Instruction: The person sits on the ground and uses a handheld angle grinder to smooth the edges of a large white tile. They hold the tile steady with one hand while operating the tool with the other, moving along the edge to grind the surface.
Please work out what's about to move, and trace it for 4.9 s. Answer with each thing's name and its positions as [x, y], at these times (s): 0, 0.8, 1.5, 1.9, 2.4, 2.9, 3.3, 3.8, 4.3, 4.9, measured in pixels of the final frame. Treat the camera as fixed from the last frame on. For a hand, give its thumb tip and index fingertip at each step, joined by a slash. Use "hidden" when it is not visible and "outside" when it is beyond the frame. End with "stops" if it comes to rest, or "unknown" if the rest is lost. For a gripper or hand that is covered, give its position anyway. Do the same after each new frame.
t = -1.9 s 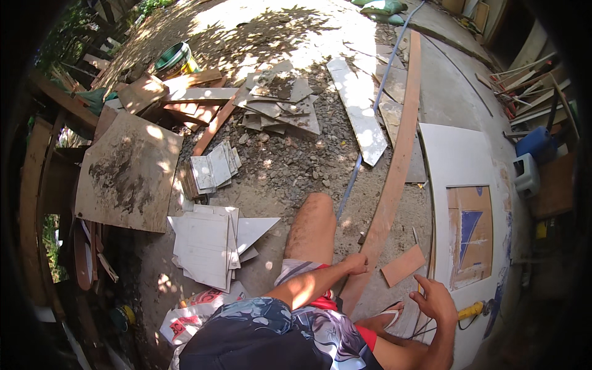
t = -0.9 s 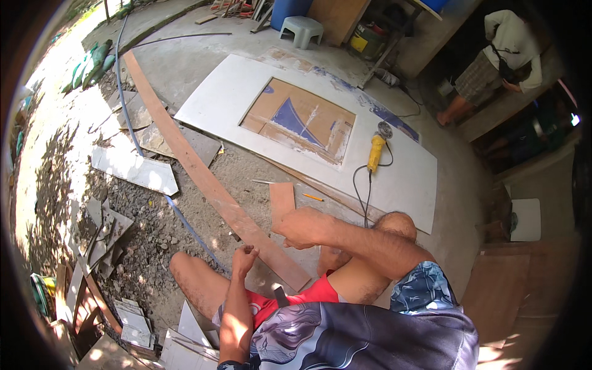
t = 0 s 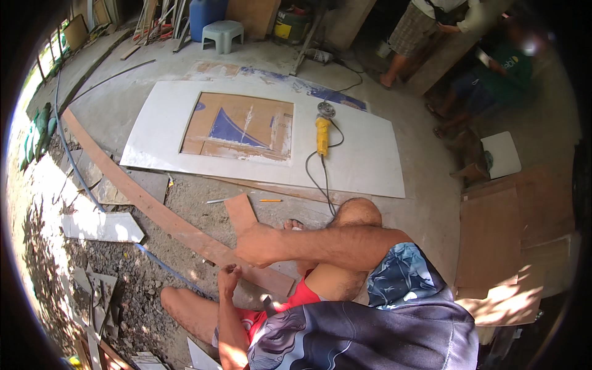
yellow angle grinder: [323, 129] [323, 129] [323, 129] [323, 129] [323, 129] [323, 130] [326, 133] [325, 165] [320, 178] [320, 179]
left hand: [238, 267]/[235, 266] [246, 262]/[245, 262] [254, 264]/[248, 264] [252, 264]/[247, 263] [264, 257]/[259, 255] [270, 225]/[263, 223] [301, 185]/[295, 182] [318, 171]/[330, 176] [315, 180]/[325, 188] [324, 181]/[324, 188]
right hand: [257, 260]/[256, 255] [260, 260]/[256, 254] [266, 268]/[260, 258] [264, 268]/[259, 256] [324, 135]/[322, 123] [314, 149]/[328, 146] [318, 145]/[334, 137] [326, 182]/[324, 170] [318, 198]/[320, 184] [316, 199]/[325, 188]

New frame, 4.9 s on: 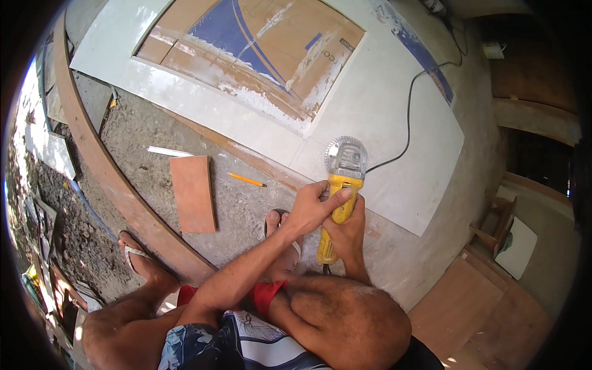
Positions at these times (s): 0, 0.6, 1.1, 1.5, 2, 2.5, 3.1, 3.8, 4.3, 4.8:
yellow angle grinder: [342, 191] [349, 190] [346, 166] stops
left hand: [347, 192]/[341, 192] [351, 179]/[337, 199] [352, 164]/[345, 166] [347, 164]/[340, 166] [346, 161]/[340, 164] [346, 164]/[340, 166] [345, 164]/[340, 166] [346, 162]/[343, 164] stops
right hand: [318, 210]/[342, 192] [327, 213]/[349, 192] [332, 188]/[342, 169] [328, 189]/[339, 169] [331, 184]/[337, 168] [327, 187]/[338, 170] [326, 188]/[337, 170] [328, 187]/[341, 169] [328, 188]/[340, 168] [332, 185]/[339, 167]

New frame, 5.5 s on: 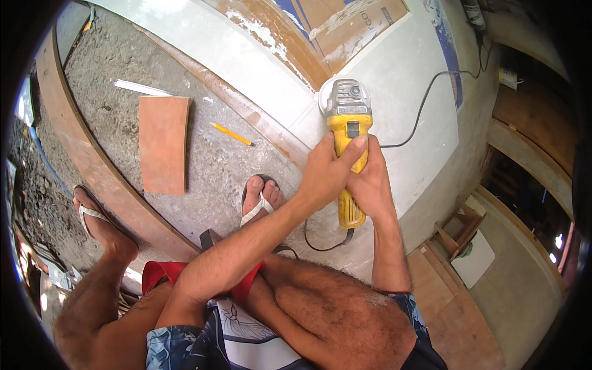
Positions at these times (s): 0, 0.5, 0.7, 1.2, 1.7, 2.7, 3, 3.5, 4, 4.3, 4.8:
left hand: [358, 138]/[351, 139] [358, 139]/[350, 142] [358, 141]/[349, 140] [364, 137]/[353, 141] [366, 138]/[353, 143] [367, 141]/[352, 143] [368, 142]/[355, 142] [370, 139]/[357, 140] stops
right hand: [334, 164]/[349, 142] [335, 164]/[347, 142] [334, 164]/[348, 141] [339, 165]/[353, 139] [342, 164]/[355, 138] [343, 165]/[355, 139] [344, 164]/[356, 138] [346, 164]/[357, 137] stops

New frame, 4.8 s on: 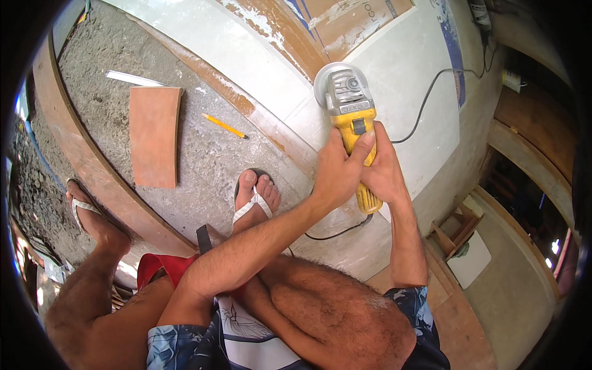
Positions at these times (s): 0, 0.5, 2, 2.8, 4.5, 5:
yellow angle grinder: [355, 132] [356, 134] [360, 129] [361, 126] [363, 129] [365, 124]
left hand: [370, 132]/[355, 134] [371, 133]/[355, 133] [374, 127]/[362, 129] [376, 122]/[364, 127] [376, 127]/[365, 129] [381, 120]/[369, 126]
right hand: [347, 158]/[357, 130] [348, 158]/[357, 130] [353, 155]/[362, 127] [354, 152]/[364, 125] [359, 155]/[365, 129] [360, 152]/[369, 123]

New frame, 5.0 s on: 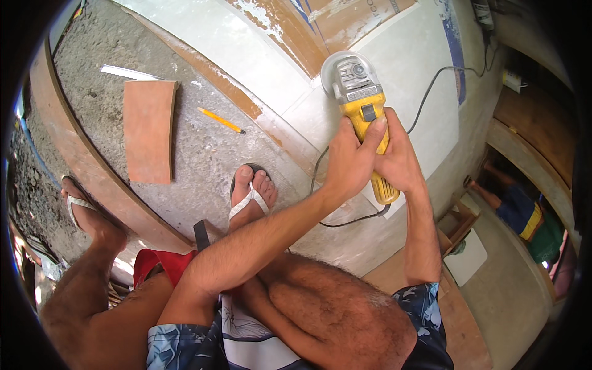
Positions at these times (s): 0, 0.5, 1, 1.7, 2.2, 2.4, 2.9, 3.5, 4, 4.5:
yellow angle grinder: [365, 120] [363, 121] [365, 121] [362, 127] [354, 127] [355, 127] [362, 131] [351, 127] stops
left hand: [382, 117]/[369, 122] [379, 119]/[366, 122] [380, 117]/[367, 122] [380, 124]/[365, 128] [367, 125]/[355, 132] [370, 125]/[357, 132] [377, 130]/[366, 130] [363, 126]/[352, 130] stops
right hand: [359, 148]/[369, 120] [359, 150]/[368, 118] [361, 149]/[369, 117] [352, 153]/[362, 126] [340, 154]/[354, 129] [341, 154]/[356, 129] [347, 156]/[359, 131] [336, 154]/[350, 129] stops

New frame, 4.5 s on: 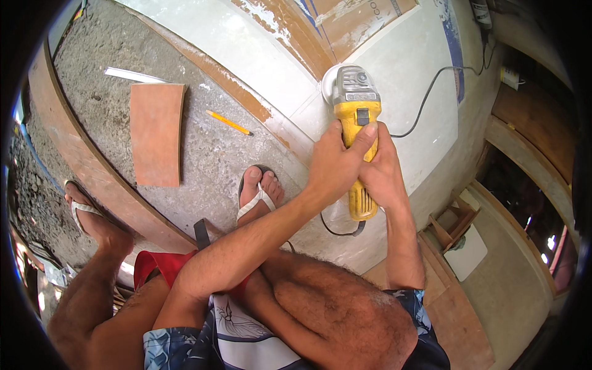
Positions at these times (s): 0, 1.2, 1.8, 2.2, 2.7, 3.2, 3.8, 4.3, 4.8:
right hand: [345, 153]/[356, 130] [347, 151]/[357, 130] [346, 154]/[359, 131] [333, 155]/[347, 135] [333, 153]/[345, 133] [335, 155]/[346, 135] [334, 153]/[348, 135] [339, 154]/[354, 133] [340, 154]/[351, 131]

